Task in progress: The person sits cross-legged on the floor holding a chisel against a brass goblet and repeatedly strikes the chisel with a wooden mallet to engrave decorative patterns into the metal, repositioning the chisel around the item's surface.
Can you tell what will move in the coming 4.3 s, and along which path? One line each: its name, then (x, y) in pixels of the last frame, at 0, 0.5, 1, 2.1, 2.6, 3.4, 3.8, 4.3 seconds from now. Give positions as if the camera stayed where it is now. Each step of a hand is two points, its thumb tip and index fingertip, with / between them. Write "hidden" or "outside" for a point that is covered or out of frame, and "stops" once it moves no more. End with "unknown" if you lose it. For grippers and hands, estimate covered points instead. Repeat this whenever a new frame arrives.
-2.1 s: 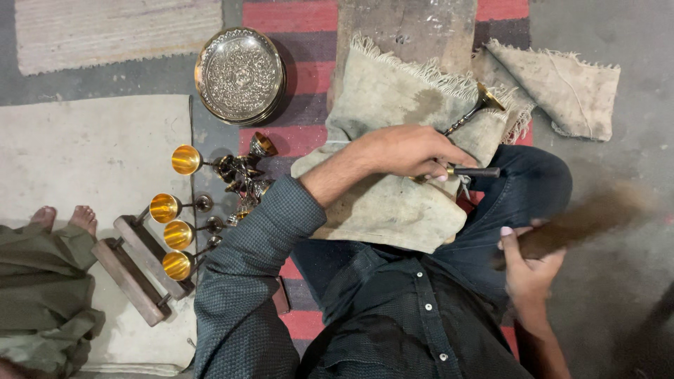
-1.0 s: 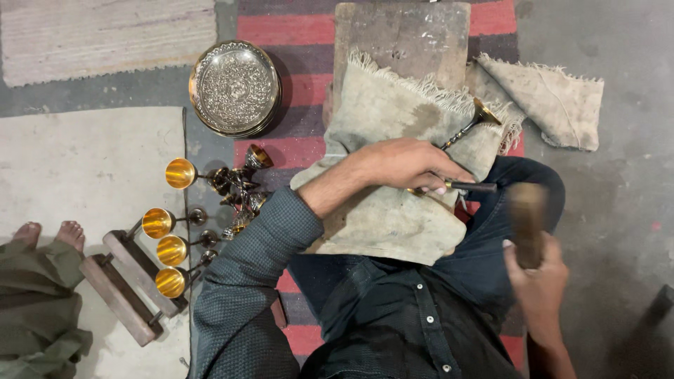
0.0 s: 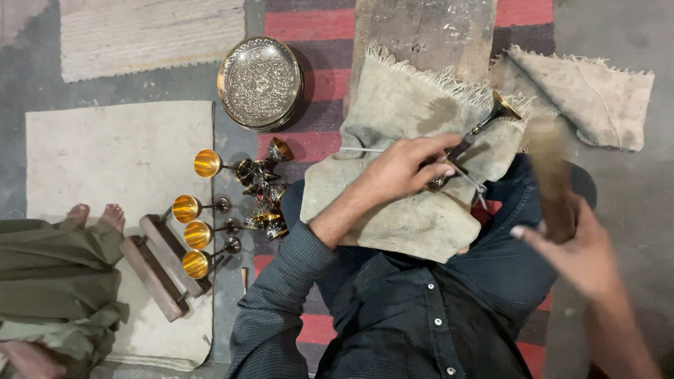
wooden mallet stick: (551, 181) (623, 114) (602, 121) (546, 142) (538, 151) (537, 162) (564, 185) (538, 163)
dark-handled engraving chisel: (454, 153) (455, 150) (459, 149) (464, 152) (464, 151) (462, 154) (472, 148) (474, 151)
left hand: (454, 172)/(461, 137) (452, 171)/(461, 135) (453, 170)/(464, 136) (455, 173)/(470, 140) (454, 173)/(470, 141) (453, 169)/(468, 137) (460, 169)/(480, 135) (464, 172)/(485, 138)
right hand: (524, 236)/(556, 202) (555, 176)/(581, 169) (555, 175)/(588, 150) (564, 189)/(585, 154) (565, 191)/(587, 171) (572, 207)/(588, 176) (534, 229)/(557, 209) (539, 207)/(559, 181)

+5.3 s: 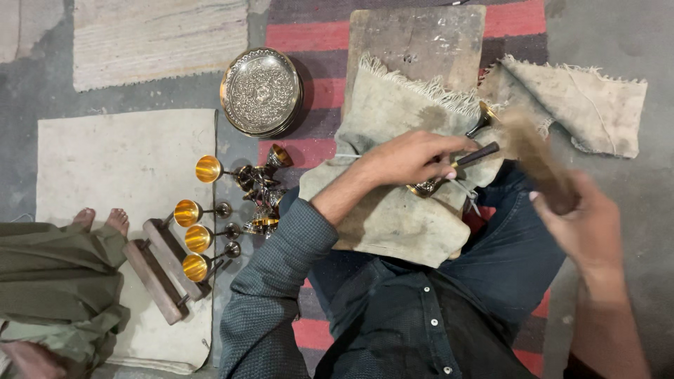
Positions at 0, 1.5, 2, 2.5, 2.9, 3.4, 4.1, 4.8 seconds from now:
wooden mallet stick: (538, 163) (605, 157) (529, 161) (544, 163) (613, 177) (615, 176) (560, 171) (625, 171)
right hand: (532, 199)/(552, 178) (535, 188)/(551, 191) (529, 199)/(547, 180) (539, 198)/(558, 181) (548, 189)/(570, 184) (551, 194)/(569, 186) (553, 208)/(580, 195) (552, 206)/(577, 197)

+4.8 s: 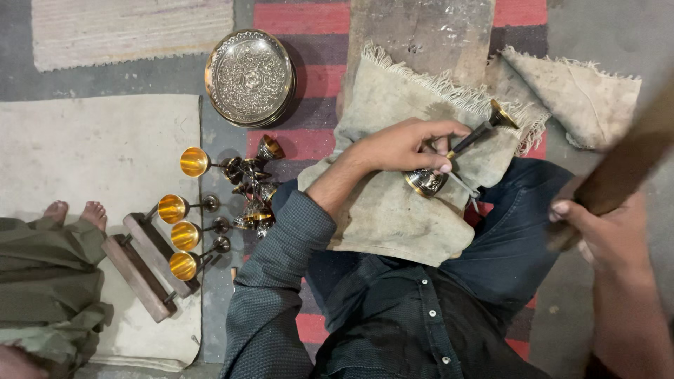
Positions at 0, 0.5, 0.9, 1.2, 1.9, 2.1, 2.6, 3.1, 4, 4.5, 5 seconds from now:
wooden mallet stick: (621, 168) (596, 123) (534, 142) (600, 126) (619, 131) (586, 136) (586, 140) (554, 152) (554, 217) (468, 317) (468, 317)
dark-handled engraving chisel: (467, 142) (467, 144) (466, 146) (467, 146) (468, 147) (468, 147) (468, 147) (467, 147) (357, 110) (247, 209) hidden
left hand: (450, 171)/(472, 132) (451, 171)/(474, 134) (452, 170)/(474, 135) (452, 169)/(475, 135) (450, 168)/(476, 137) (451, 168)/(477, 137) (450, 167)/(478, 137) (448, 167)/(473, 139) (368, 129)/(370, 101) (260, 212)/(255, 199) (278, 211)/(276, 202)
right hand: (548, 202)/(572, 193) (556, 173)/(593, 152) (555, 189)/(572, 155) (551, 183)/(589, 149) (555, 181)/(576, 181) (560, 185)/(590, 156) (564, 184)/(597, 159) (561, 193)/(582, 181) (534, 258)/(564, 240) (513, 184)/(530, 169) (498, 96)/(504, 96)

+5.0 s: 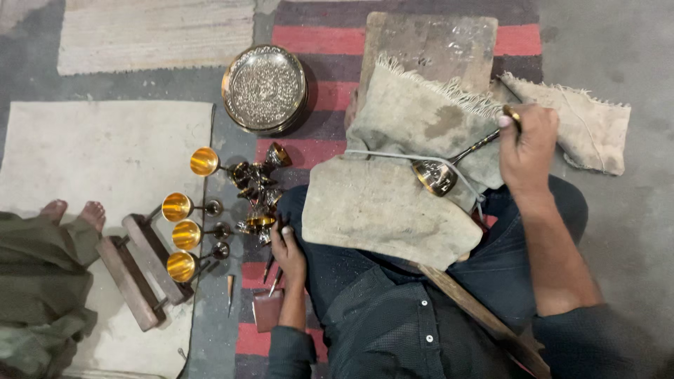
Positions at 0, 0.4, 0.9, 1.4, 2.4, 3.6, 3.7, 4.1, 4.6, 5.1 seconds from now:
left hand: (283, 220)/(280, 211) (282, 220)/(285, 214) (280, 221)/(283, 216) (277, 222)/(278, 217) (278, 223)/(281, 218) (280, 231)/(283, 225) (280, 230)/(283, 224) (280, 229)/(284, 223) (280, 227)/(282, 221) (307, 242)/(307, 242)
right hand: (500, 114)/(505, 114) (526, 183)/(526, 180) (577, 198)/(578, 203) (515, 195)/(515, 201) (505, 212)/(506, 216) (511, 206)/(515, 209) (511, 206)/(515, 209) (510, 207)/(514, 209) (513, 207)/(517, 209) (519, 205)/(525, 206)

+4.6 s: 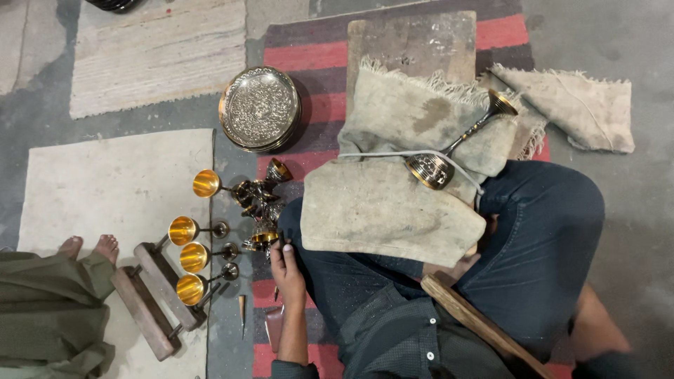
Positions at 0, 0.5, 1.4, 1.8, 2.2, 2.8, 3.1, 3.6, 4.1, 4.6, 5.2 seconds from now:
left hand: (286, 243)/(288, 236) (314, 255)/(314, 256) unknown
right hand: (520, 200)/(526, 201) (527, 197)/(533, 197) (530, 194)/(538, 195) (530, 192)/(539, 193) (528, 194)/(536, 194) (573, 264)/(583, 259) (560, 247)/(567, 244) (537, 227)/(542, 226) (538, 240)/(542, 240) (537, 256)/(541, 257) (538, 268)/(541, 272)

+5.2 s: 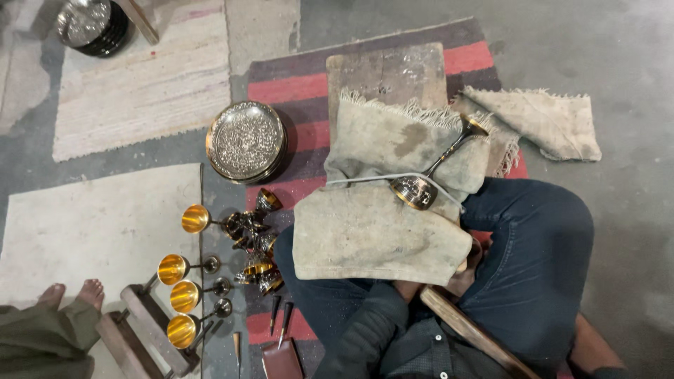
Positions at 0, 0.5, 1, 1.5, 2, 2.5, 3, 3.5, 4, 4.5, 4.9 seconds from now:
wooden mallet stick: (480, 336) (480, 336) (480, 336) (484, 292) (551, 278) (555, 136) (503, 77) (478, 98) (515, 70) (528, 59) (524, 72)
dark-handled engraving chisel: hidden hidden hidden (349, 241) (405, 161) (418, 174) (420, 173) (424, 174) stops
left hand: (453, 256)/(446, 231) (470, 265)/(467, 237) (423, 291)/(418, 263) (357, 252)/(357, 242) (416, 182)/(403, 157) (424, 196)/(415, 161) (426, 196)/(416, 163) (429, 197)/(419, 162) (429, 198)/(423, 163) stops
right hand: (528, 278)/(532, 281) (542, 282)/(544, 287) (545, 262)/(544, 268) (492, 313)/(496, 297) (579, 325)/(594, 312) (547, 233)/(566, 213) (535, 172)/(519, 133) (526, 174)/(516, 140) (521, 164)/(528, 128) (533, 173)/(530, 137) (532, 178)/(536, 148)

